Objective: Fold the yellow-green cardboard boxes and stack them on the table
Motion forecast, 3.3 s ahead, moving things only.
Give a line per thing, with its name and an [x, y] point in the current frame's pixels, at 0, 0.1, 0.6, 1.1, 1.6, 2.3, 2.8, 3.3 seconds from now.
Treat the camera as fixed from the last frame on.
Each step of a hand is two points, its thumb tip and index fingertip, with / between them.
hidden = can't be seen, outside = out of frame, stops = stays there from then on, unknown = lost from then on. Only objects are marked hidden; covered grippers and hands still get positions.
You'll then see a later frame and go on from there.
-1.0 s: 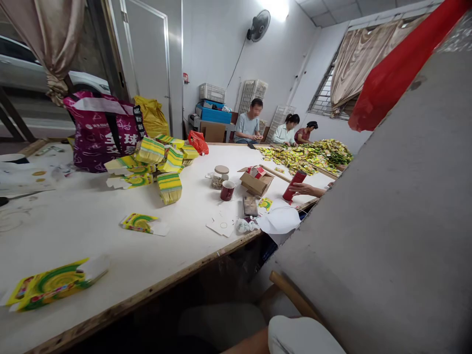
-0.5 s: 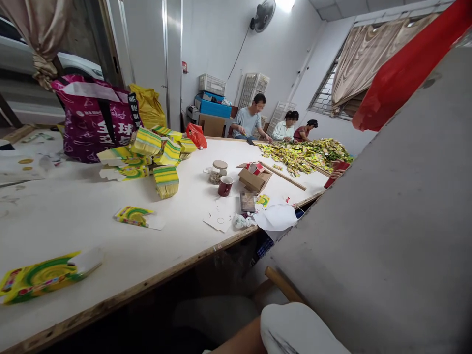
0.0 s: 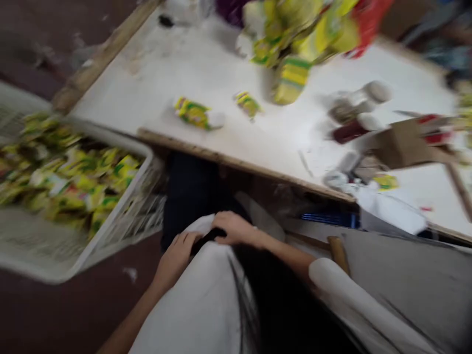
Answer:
left hand: [198, 251]/[204, 238] [192, 260]/[193, 248] [191, 259]/[187, 255] [216, 241]/[212, 236] [195, 258]/[189, 254] [186, 267]/[184, 265] [186, 265]/[186, 262] [186, 267]/[188, 262]
right hand: [213, 240]/[211, 232] [214, 240]/[211, 234] [215, 241]/[212, 237] [217, 242]/[216, 232] [228, 241]/[223, 232] [196, 266]/[196, 249] [195, 260]/[198, 248] [195, 262]/[198, 252]

